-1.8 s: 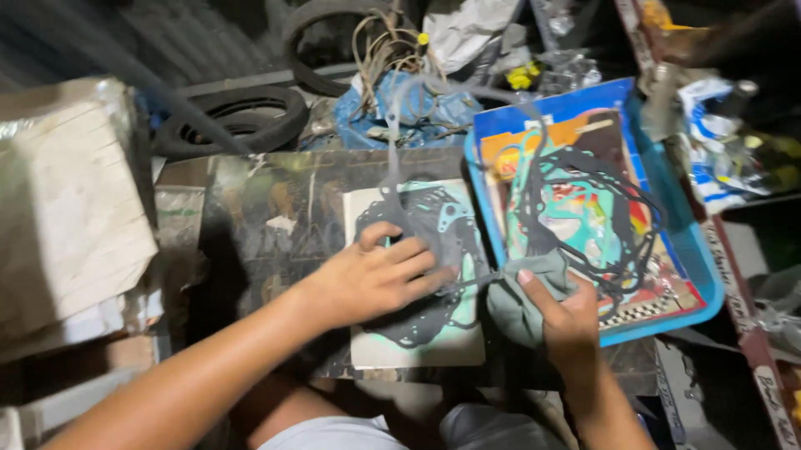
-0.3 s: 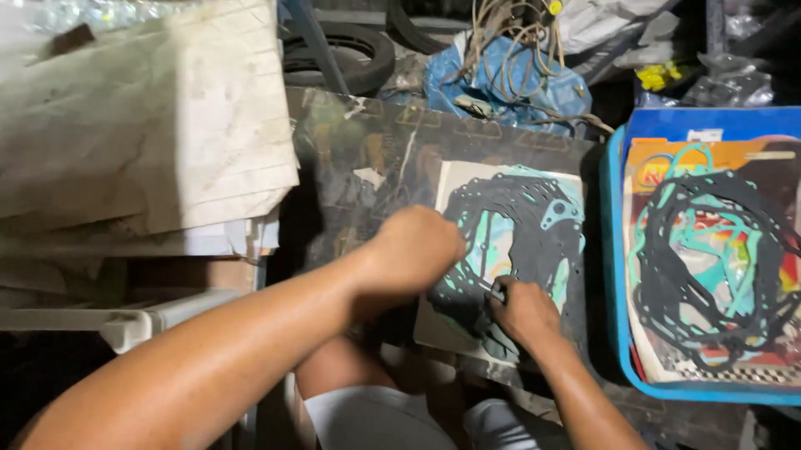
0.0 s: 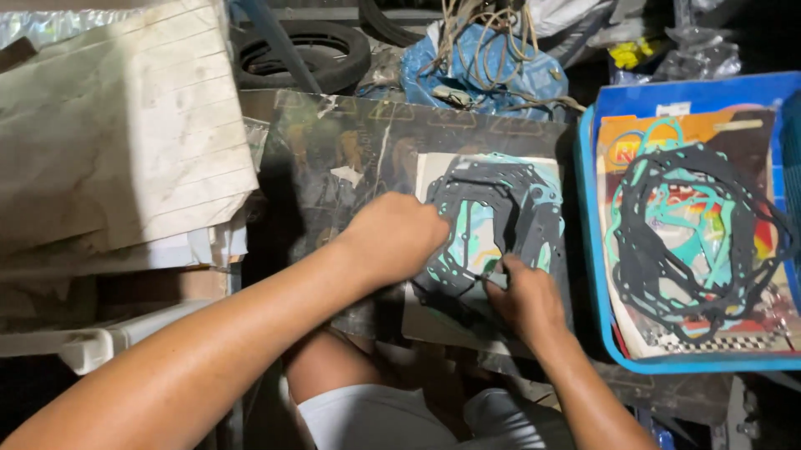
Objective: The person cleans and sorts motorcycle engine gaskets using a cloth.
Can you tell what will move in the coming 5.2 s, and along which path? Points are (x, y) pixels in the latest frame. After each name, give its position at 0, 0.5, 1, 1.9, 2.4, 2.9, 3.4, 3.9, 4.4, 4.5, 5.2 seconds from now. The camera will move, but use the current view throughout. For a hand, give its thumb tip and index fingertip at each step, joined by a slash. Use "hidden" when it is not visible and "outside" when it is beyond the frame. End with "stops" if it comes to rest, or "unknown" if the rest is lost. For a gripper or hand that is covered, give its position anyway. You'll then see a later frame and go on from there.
grey-green cloth: (496, 290) (495, 307) (577, 236) (538, 251) (513, 248) (567, 224) (586, 245) (504, 273) (516, 269) (526, 270) (567, 268)
black ring-shaped gasket: (482, 247) (488, 258) (503, 259) (498, 292) (490, 278) (491, 271) (497, 273) (500, 284) (498, 286) (498, 287) (494, 274)
left hand: (427, 241)/(417, 243) (467, 196)/(459, 161) (493, 216)/(502, 218) (504, 230)/(493, 222) (498, 225)/(496, 222) (497, 214)/(493, 215) (492, 201)/(477, 197) (487, 209)/(472, 207) (493, 215)/(475, 219) (493, 210)/(467, 217) (472, 208)/(452, 185)
right hand: (488, 285)/(500, 268) (500, 306)/(509, 298) (633, 231)/(622, 201) (554, 235)/(557, 221) (520, 237)/(522, 228) (545, 229)/(544, 223) (580, 232)/(565, 223) (521, 251)/(520, 238) (521, 245)/(520, 229) (532, 244)/(531, 227) (573, 253)/(572, 229)

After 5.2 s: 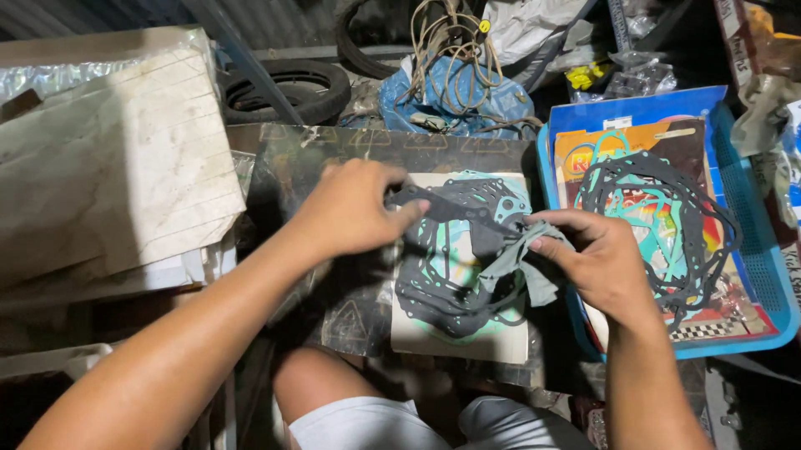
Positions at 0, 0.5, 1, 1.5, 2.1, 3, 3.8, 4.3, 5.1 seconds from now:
grey-green cloth: (526, 259) (514, 252) (474, 246) (614, 202) (456, 265) (501, 246) (494, 261) (486, 256) (456, 247)
black ring-shaped gasket: (457, 269) (444, 275) (442, 275) (437, 256) (448, 275) (446, 262) (453, 265) (452, 277) (451, 274)
left hand: (427, 208)/(410, 190) (428, 231)/(423, 227) (431, 223)/(426, 217) (430, 214)/(421, 208) (451, 243)/(445, 237) (441, 192)/(443, 194) (417, 223)/(412, 198) (427, 251)/(431, 248) (431, 243)/(441, 219)
right hand: (529, 244)/(527, 222) (532, 240)/(526, 219) (489, 236)/(493, 214) (663, 183)/(647, 153) (478, 237)/(480, 223) (484, 242)/(495, 221) (488, 248)/(493, 221) (479, 258)/(479, 226) (462, 247)/(468, 229)

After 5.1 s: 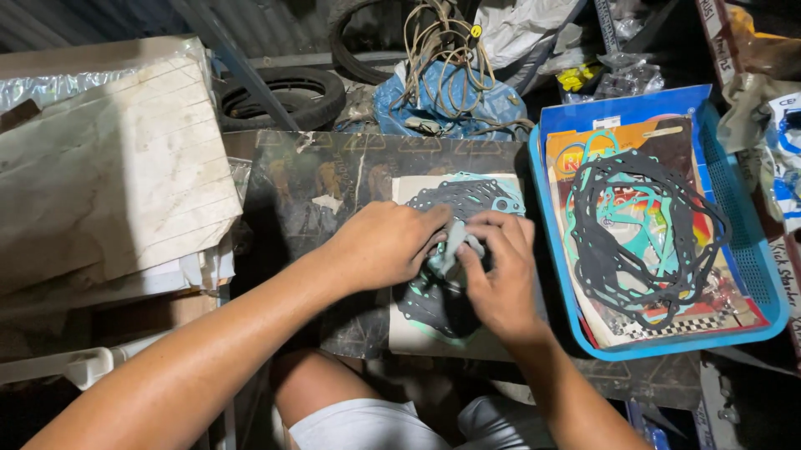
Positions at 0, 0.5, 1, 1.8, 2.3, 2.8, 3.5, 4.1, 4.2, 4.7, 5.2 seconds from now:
grey-green cloth: (456, 247) (534, 233) (516, 228) (499, 228) (486, 252) (492, 237) (581, 275) (743, 271) (666, 267) (489, 266) (490, 276)
black ring-shaped gasket: (451, 275) (459, 270) (455, 261) (452, 252) (454, 262) (451, 264) (500, 257) (625, 227) (636, 234) stops
left hand: (430, 244)/(440, 220) (432, 209)/(429, 197) (430, 202)/(423, 196) (419, 188)/(412, 185) (423, 246)/(411, 243) (420, 235)/(416, 233) (466, 237)/(455, 187) (545, 207)/(575, 167) (507, 215)/(519, 194) (444, 267)/(442, 253) (469, 265)/(458, 244)
right hand: (462, 248)/(467, 230) (539, 228)/(527, 210) (523, 227)/(519, 213) (506, 240)/(502, 225) (492, 258)/(489, 248) (500, 246)/(487, 235) (578, 269)/(570, 267) (745, 258)/(767, 249) (674, 254)/(684, 241) (485, 269)/(498, 249) (480, 275)/(489, 258)

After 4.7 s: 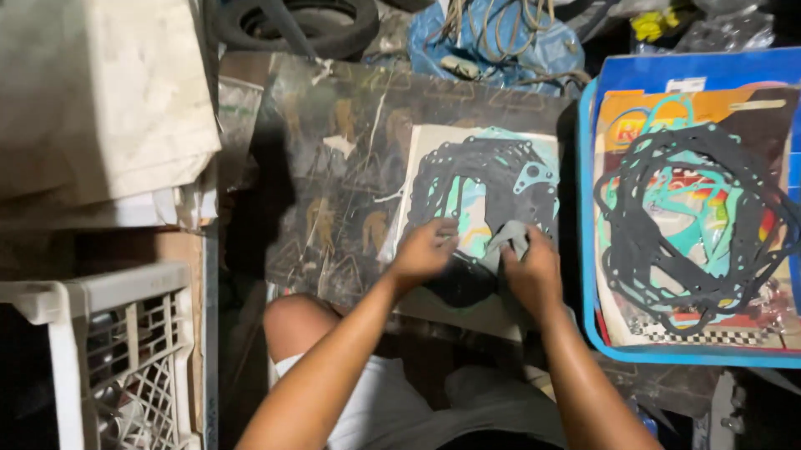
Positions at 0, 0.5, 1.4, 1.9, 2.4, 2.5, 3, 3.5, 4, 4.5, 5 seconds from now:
grey-green cloth: (507, 241) (506, 253) (501, 272) (498, 267) (492, 254) (490, 250) (477, 267) (475, 264) (500, 257) (504, 242) (454, 248)
dark grey gasket with wide flat section: (482, 219) (471, 215) (470, 223) (466, 221) (475, 222) (472, 218) (470, 222) (470, 230) (467, 227) (460, 232) (460, 221)
left hand: (458, 237)/(458, 222) (485, 239)/(477, 214) (494, 242)/(482, 235) (483, 242)/(482, 233) (437, 222)/(425, 205) (436, 221)/(427, 207) (440, 210)/(432, 198) (460, 204)/(459, 194) (437, 224)/(438, 218) (432, 198)/(437, 190) (449, 206)/(448, 198)
right hand: (503, 244)/(520, 225) (495, 250)/(508, 233) (509, 245)/(510, 231) (503, 245)/(502, 229) (490, 250)/(496, 232) (486, 250)/(491, 234) (480, 243)/(482, 227) (486, 233)/(488, 201) (528, 235)/(554, 222) (517, 227)/(538, 204) (469, 225)/(492, 188)

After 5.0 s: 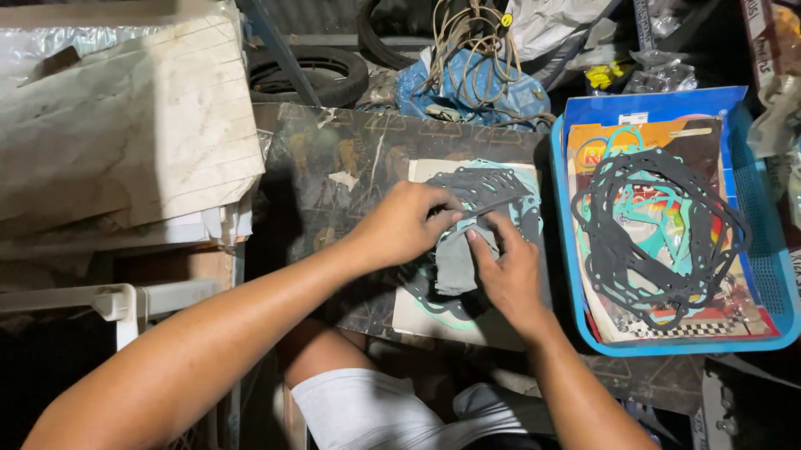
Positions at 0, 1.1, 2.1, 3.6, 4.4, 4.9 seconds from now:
grey-green cloth: (461, 257) (492, 258) (500, 254) (503, 240) (490, 226) (494, 224)
dark grey gasket with wide flat section: (466, 231) (465, 204) (431, 211) (440, 185) (453, 183) (446, 188)
left hand: (458, 216)/(456, 211) (419, 147)/(421, 150) (404, 157)/(395, 129) (462, 246)/(448, 262) (462, 249)/(458, 263) (460, 244)/(456, 256)
right hand: (473, 235)/(491, 202) (511, 232)/(521, 212) (503, 224)/(498, 212) (497, 230)/(482, 230) (479, 238)/(478, 226) (484, 232)/(485, 218)

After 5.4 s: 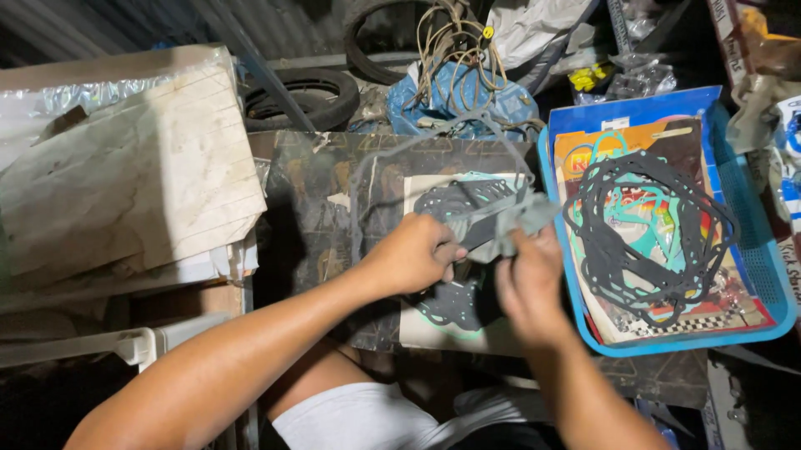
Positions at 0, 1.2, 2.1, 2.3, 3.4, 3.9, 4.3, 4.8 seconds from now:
grey-green cloth: (507, 228) (539, 227) (502, 237) (499, 247) (506, 233) (509, 230) (504, 229) (488, 236)
dark grey gasket with wide flat section: (443, 194) (447, 215) (456, 138) (466, 139) (455, 146) (451, 138) (451, 130) (442, 138)
left hand: (458, 251)/(453, 263) (461, 265)/(449, 274) (476, 226)/(472, 220) (467, 227)/(460, 236) (465, 216)/(450, 238) (462, 218)/(449, 239) (456, 213)/(447, 232) (444, 205)/(431, 227)
right hand: (506, 230)/(510, 212) (543, 224)/(543, 207) (504, 237)/(501, 219) (501, 245)/(494, 223) (517, 227)/(506, 217) (519, 224)/(505, 215) (511, 227)/(503, 216) (495, 231)/(486, 219)

